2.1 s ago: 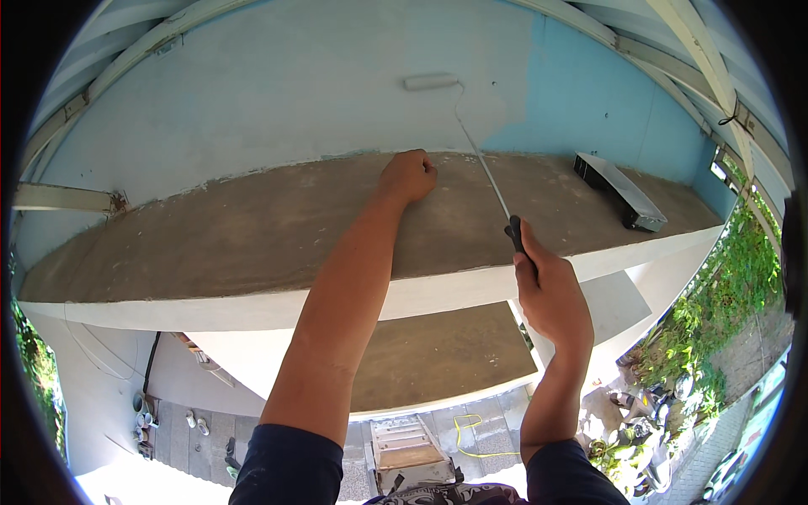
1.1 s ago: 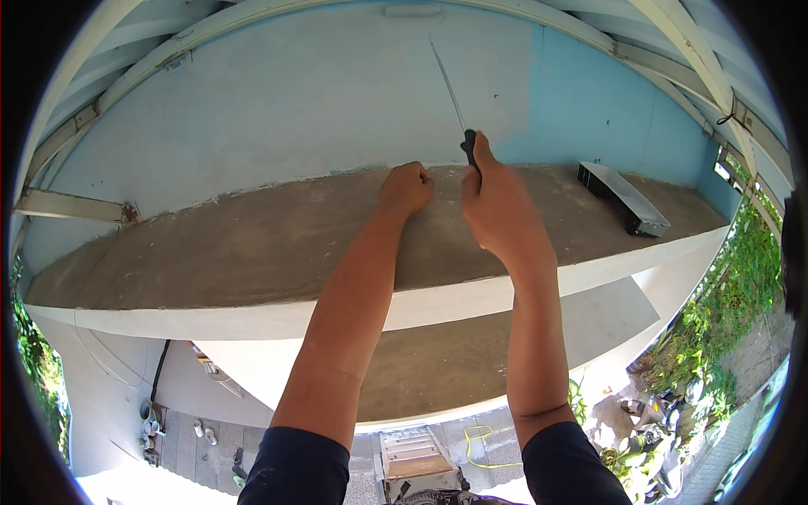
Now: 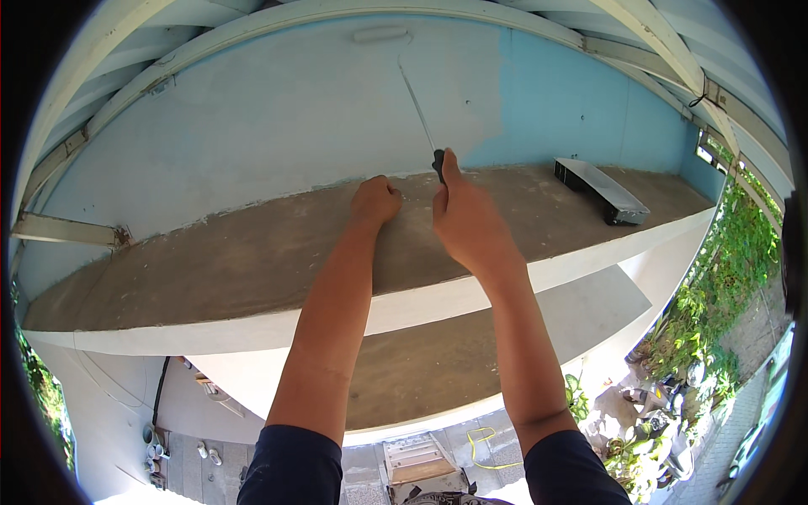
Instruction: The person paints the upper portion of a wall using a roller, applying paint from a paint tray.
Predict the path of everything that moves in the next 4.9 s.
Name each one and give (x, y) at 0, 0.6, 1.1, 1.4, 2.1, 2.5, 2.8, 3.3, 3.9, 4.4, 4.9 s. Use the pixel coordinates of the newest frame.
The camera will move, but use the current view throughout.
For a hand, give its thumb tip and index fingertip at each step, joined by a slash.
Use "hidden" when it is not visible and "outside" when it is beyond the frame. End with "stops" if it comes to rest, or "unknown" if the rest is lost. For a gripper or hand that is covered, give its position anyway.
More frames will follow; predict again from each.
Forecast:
long-handled paint roller: (422, 120) (414, 134) (384, 157) (379, 139) (387, 117) (378, 142) (347, 154) (471, 117) (518, 98) (521, 109) (513, 122)
left hand: (394, 191)/(389, 191) (394, 190)/(388, 190) (398, 188)/(391, 186) (392, 182)/(384, 182) (385, 119)/(419, 134) (400, 167)/(411, 184) (349, 188)/(361, 206) (480, 142)/(472, 160) (540, 116)/(540, 131) (541, 122)/(542, 138) (532, 132)/(534, 150)
right hand: (445, 194)/(458, 160) (446, 195)/(452, 159) (428, 220)/(427, 186) (404, 203)/(413, 168) (410, 185)/(411, 146) (387, 228)/(404, 170) (509, 218)/(519, 190) (509, 223)/(515, 210) (510, 225)/(516, 209) (505, 227)/(512, 215) (504, 227)/(508, 225)

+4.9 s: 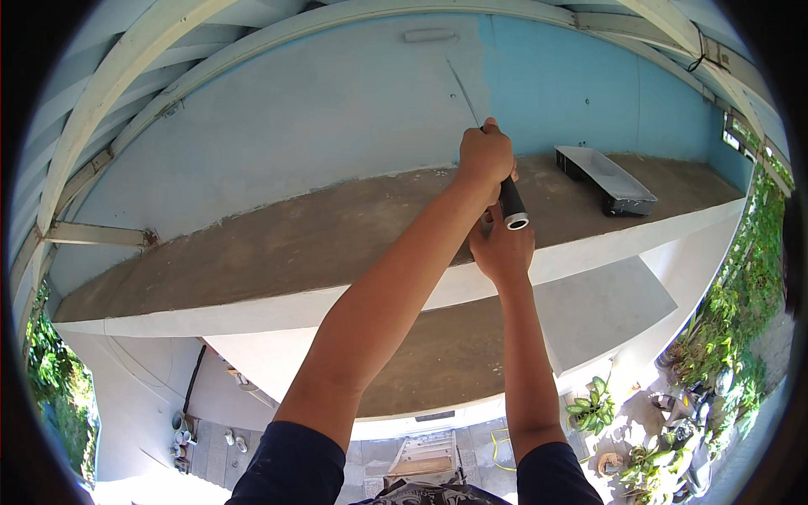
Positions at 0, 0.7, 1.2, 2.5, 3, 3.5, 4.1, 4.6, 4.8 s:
long-handled paint roller: (472, 110) (465, 83) (459, 93) (504, 137) (496, 118) (493, 129) (487, 111) (486, 125) (481, 153)
left hand: (493, 118)/(501, 137) (485, 91)/(496, 111) (481, 103)/(489, 126) (523, 149)/(522, 169) (511, 131)/(516, 153) (510, 142)/(511, 163) (497, 128)/(497, 148) (501, 138)/(501, 161) (496, 169)/(496, 190)

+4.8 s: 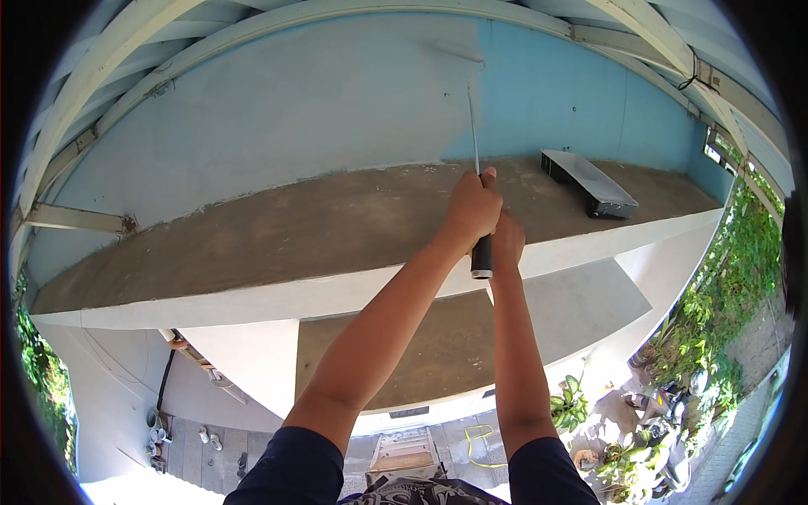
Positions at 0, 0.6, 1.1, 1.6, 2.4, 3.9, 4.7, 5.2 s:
long-handled paint roller: (476, 151) (472, 96) (499, 94) (503, 105) (516, 161) (520, 135) (528, 182) (523, 186)
left hand: (490, 167)/(488, 188) (486, 114)/(491, 138) (520, 107)/(528, 129) (527, 117)/(534, 138) (535, 167)/(542, 188) (542, 146)/(549, 167) (436, 176)/(436, 151) unknown
right hand: (474, 218)/(481, 223) (466, 217)/(472, 219) (460, 220)/(475, 222) (462, 219)/(476, 218) (462, 217)/(475, 216) (548, 200)/(553, 177) (566, 254)/(566, 230) (549, 259)/(552, 236)

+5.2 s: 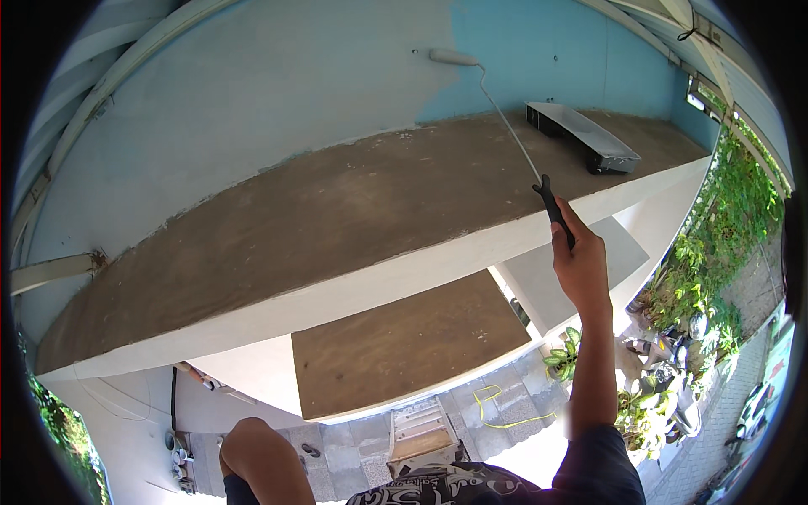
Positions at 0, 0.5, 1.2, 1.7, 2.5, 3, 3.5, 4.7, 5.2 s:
long-handled paint roller: (520, 146) (529, 135) (542, 151) (535, 140) (515, 147) (514, 145) (510, 135) (488, 115) (485, 130)
right hand: (559, 228)/(559, 201) (572, 214)/(567, 182) (602, 226)/(593, 195) (593, 217)/(583, 180) (571, 234)/(563, 195) (565, 233)/(559, 193) (562, 227)/(555, 187) (549, 202)/(539, 165) (545, 215)/(534, 176)

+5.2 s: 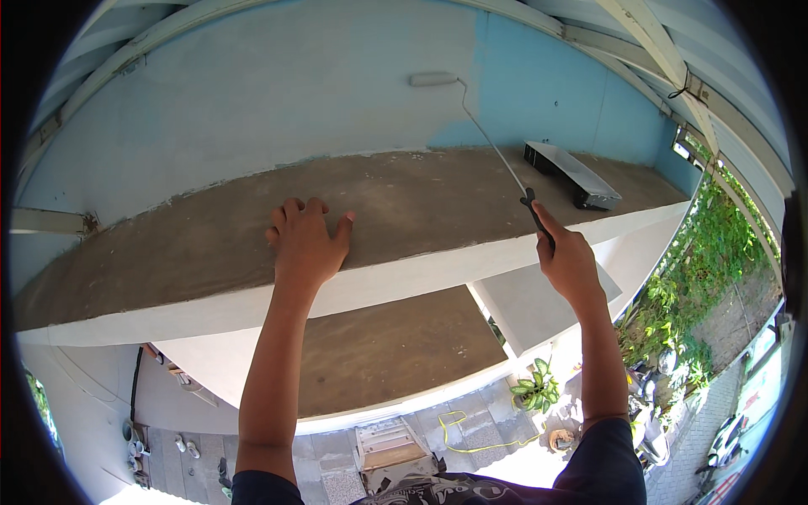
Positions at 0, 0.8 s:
long-handled paint roller: (502, 159) (550, 140)
right hand: (544, 236)/(538, 202) (611, 202)/(597, 171)

